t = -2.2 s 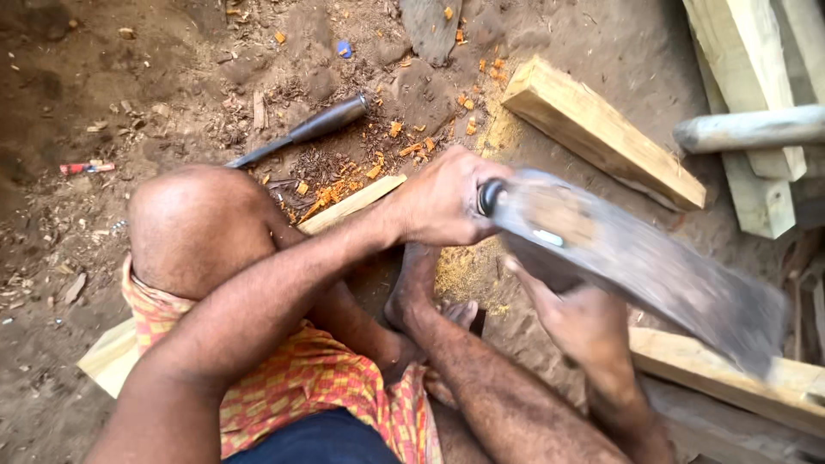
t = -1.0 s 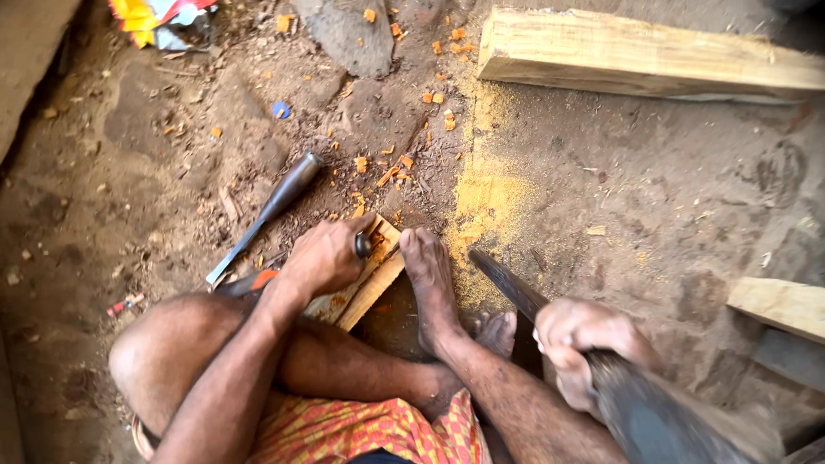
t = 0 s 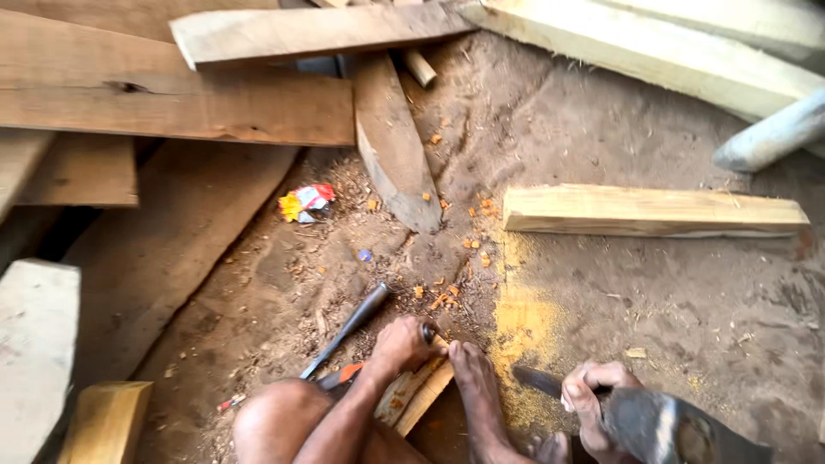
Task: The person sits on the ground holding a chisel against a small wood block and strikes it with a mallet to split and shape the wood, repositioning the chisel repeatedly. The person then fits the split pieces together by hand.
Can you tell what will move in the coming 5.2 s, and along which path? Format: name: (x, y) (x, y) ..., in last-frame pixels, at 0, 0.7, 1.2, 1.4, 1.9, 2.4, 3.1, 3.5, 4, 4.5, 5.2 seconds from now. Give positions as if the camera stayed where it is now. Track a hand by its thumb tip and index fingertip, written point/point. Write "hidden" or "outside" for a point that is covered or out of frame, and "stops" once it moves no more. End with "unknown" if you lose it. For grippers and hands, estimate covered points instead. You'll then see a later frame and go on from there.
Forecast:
adze with dark wooden handle: (638, 419) (559, 390) (516, 374) (659, 392) (682, 414) (694, 428) outside outside outside outside outside
wide chisel with orange-painted blade: (351, 371) (343, 375) (327, 377) (323, 366) (335, 367) stops
narrow chisel with dark handle: (346, 330) (346, 330) (346, 330) (346, 330) (346, 330) (341, 346) (351, 347) (366, 363) (416, 353) (375, 357) (397, 324)
left hand: (457, 353)/(443, 326) (445, 341)/(439, 321) (435, 327)/(437, 303) (414, 292)/(385, 272) (392, 304)/(378, 285) (391, 320)/(377, 292) (412, 373)/(436, 342) (423, 365)/(423, 350) (409, 371)/(425, 332) (422, 357)/(424, 346) (417, 335)/(409, 304)
right hand: (576, 383)/(589, 377) (438, 327)/(440, 334) (441, 334)/(435, 325) (461, 357)/(470, 347) (452, 351)/(458, 342) (463, 352)/(472, 342) (451, 354)/(463, 345) (451, 371)/(458, 344) (451, 373)/(452, 345) stops

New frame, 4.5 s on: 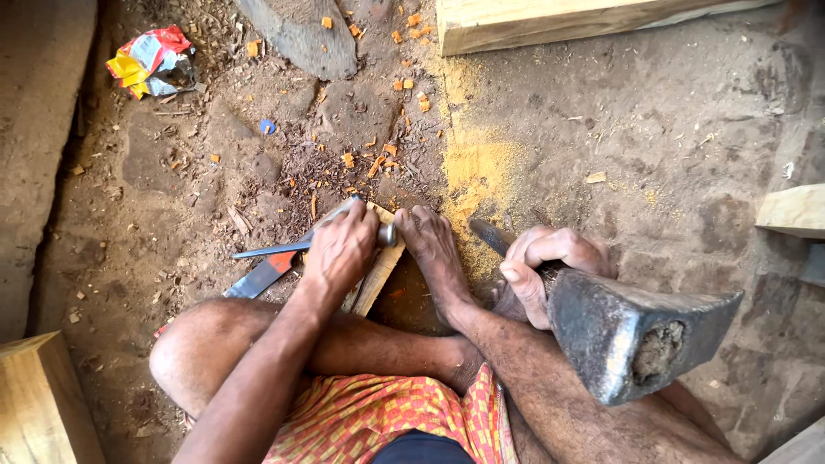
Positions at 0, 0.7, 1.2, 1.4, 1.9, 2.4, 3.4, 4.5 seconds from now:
adze with dark wooden handle: (606, 322) (625, 329) (681, 307) (694, 296) (626, 279) (577, 227) (657, 272) (669, 107)
narrow chisel with dark handle: (309, 244) (309, 200) (212, 183) (232, 187) (233, 256) (261, 201) (256, 175) (337, 167)
left hand: (368, 228)/(368, 216) (354, 208)/(335, 172) (385, 171)/(366, 176) (400, 170)/(379, 178) (424, 203)/(395, 214) (440, 161)/(427, 169) (404, 161)/(386, 174) (461, 165)/(441, 169)
right hand: (408, 242)/(398, 210) (409, 239)/(402, 212) (606, 279)/(622, 268) (625, 266)/(640, 252) (555, 253)/(569, 242) (507, 254)/(492, 240) (580, 269)/(605, 242) (602, 200)/(628, 167)

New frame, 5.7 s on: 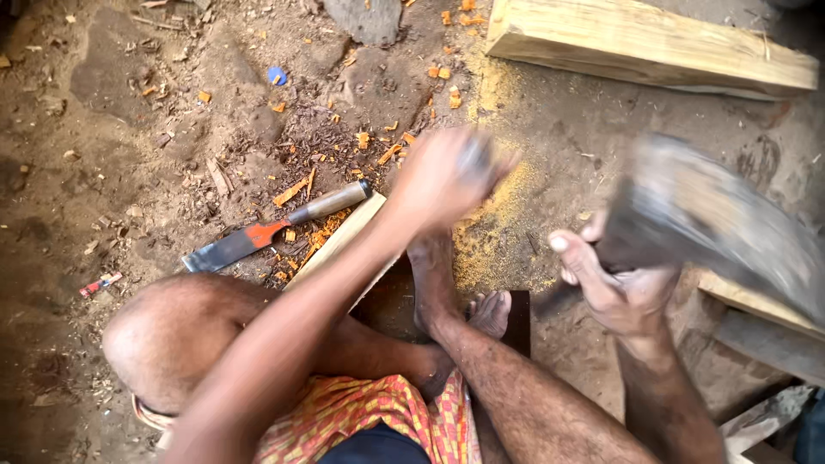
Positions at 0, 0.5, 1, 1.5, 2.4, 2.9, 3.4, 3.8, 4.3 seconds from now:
adze with dark wooden handle: (683, 226) (671, 292) (651, 140) (686, 187) (661, 265) (650, 323) (631, 360) (632, 380) (624, 376)
narrow chisel with dark handle: (474, 157) (502, 122) (481, 127) (485, 134) (470, 130) (528, 66) (282, 191) (297, 220) (308, 187)
left hand: (525, 146)/(489, 152) (506, 136)/(514, 135) (501, 150)/(483, 141) (511, 158)/(489, 157) (460, 152)/(461, 136) (495, 94)/(504, 88) (356, 167)/(350, 151) (371, 223)/(377, 177) (419, 204)/(407, 140)
right hand: (568, 233)/(584, 238) (599, 286)/(621, 263) (553, 185)/(564, 197) (601, 159)/(613, 171) (552, 219)/(583, 219) (548, 268)/(587, 250) (557, 283)/(590, 284) (548, 300)/(583, 303) (550, 292)/(583, 296)

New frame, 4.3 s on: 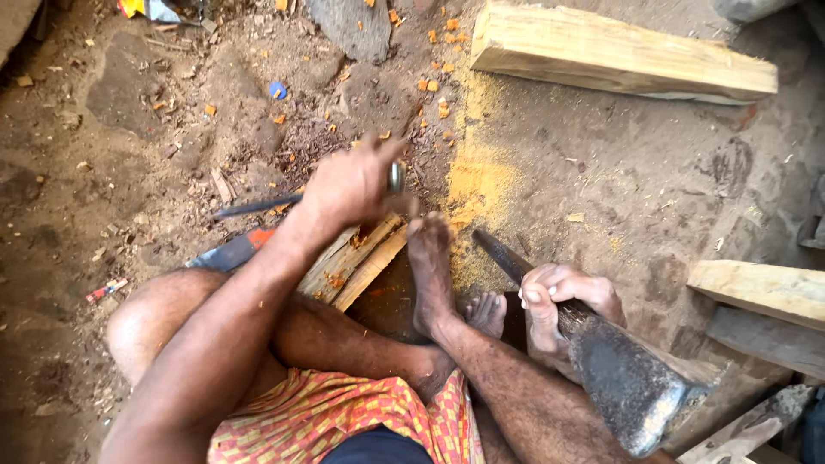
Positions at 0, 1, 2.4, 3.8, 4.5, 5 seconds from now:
adze with dark wooden handle: (606, 354) (612, 361) (529, 277) (628, 333) (558, 284) (520, 233)
narrow chisel with dark handle: (307, 197) (372, 202) (339, 306) (400, 237) hidden hidden
left hand: (412, 211)/(399, 151) (425, 215)/(394, 219) (417, 293)/(403, 266) (452, 252)/(413, 248) (432, 283)/(429, 240) (417, 237)/(425, 212)
right hand: (534, 281)/(565, 283) (544, 296)/(572, 295) (419, 240)/(416, 209) (546, 299)/(575, 286) (507, 311)/(490, 283) (466, 272)/(481, 243)

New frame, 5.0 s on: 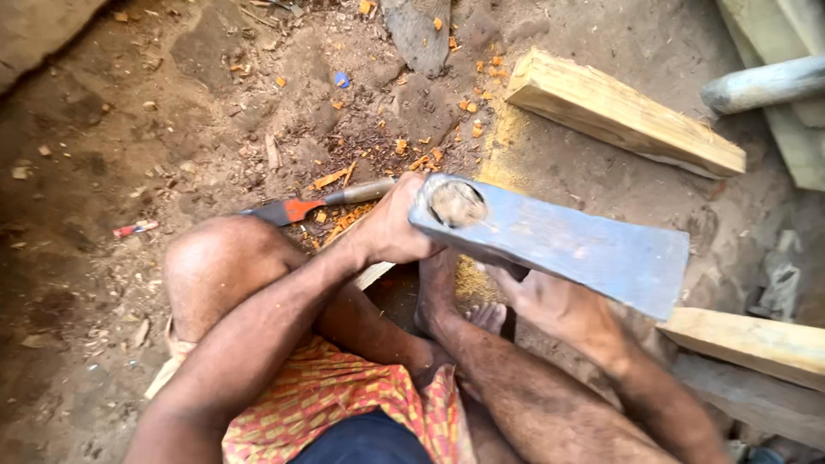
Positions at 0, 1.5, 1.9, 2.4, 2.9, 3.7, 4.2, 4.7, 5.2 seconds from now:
adze with dark wooden handle: (541, 242) (665, 357) (662, 267) (662, 221) (651, 307) (655, 303) (611, 250) (648, 331) (645, 323)
narrow chisel with dark handle: hidden (447, 264) (441, 203) (440, 177) (416, 149) (432, 166) (444, 257) (470, 193) (478, 199)
left hand: (456, 228)/(466, 208) (519, 293)/(510, 269) (482, 210)/(453, 212) (475, 182)/(450, 186) (496, 109)/(472, 135) (482, 172)/(447, 185) (503, 258)/(474, 248) (511, 209)/(473, 208) (515, 213)/(478, 212)
right hand: (488, 270)/(503, 248) (624, 328)/(627, 314) (562, 257)/(575, 231) (545, 219)/(557, 211) (564, 286)/(580, 264) (577, 262)/(594, 253) (527, 263)/(534, 256) (579, 297)/(604, 282) (571, 293)/(599, 280)

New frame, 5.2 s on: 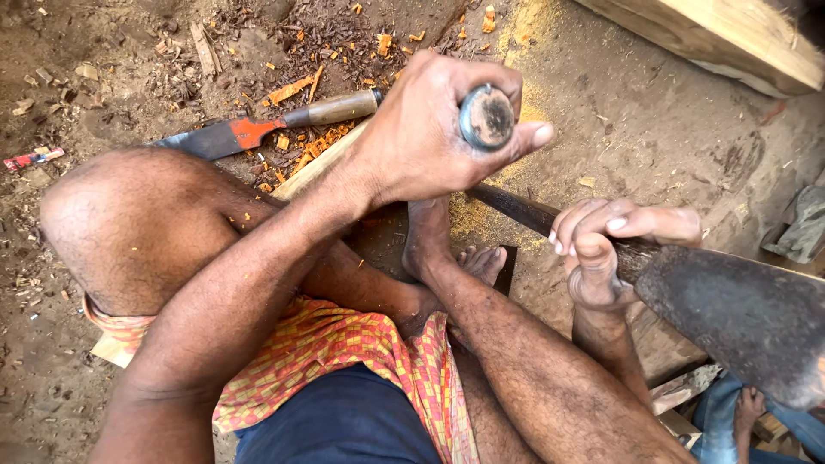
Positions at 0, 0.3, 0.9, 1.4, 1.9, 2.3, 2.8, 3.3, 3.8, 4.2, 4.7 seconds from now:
adze with dark wooden handle: (690, 290) (752, 235) (699, 303) (678, 333) (740, 240) (686, 285) (702, 315) (622, 252) (672, 327) (630, 205) (662, 264)
narrow chisel with dark handle: (486, 117) (495, 124) (505, 121) (490, 126) (490, 162) (489, 35) (496, 112) (467, 179) (505, 124) (471, 125) (496, 115)
left hand: (537, 140)/(484, 135) (533, 147)/(483, 138) (569, 160)/(516, 133) (533, 154)/(482, 143) (512, 190)/(477, 170) (582, 56)/(516, 66) (547, 141)/(487, 131) (484, 195)/(498, 169) (534, 154)/(492, 147) (510, 169)/(477, 157) (552, 137)/(497, 131)
right hand: (597, 247)/(634, 230) (650, 177)/(654, 155) (606, 237)/(644, 238) (594, 277)/(632, 265) (591, 238)/(601, 196) (556, 244)/(586, 227) (428, 211)/(451, 210) (416, 216)/(433, 214) (594, 269)/(625, 256) (530, 225)/(548, 198) (777, 301)/(763, 290)

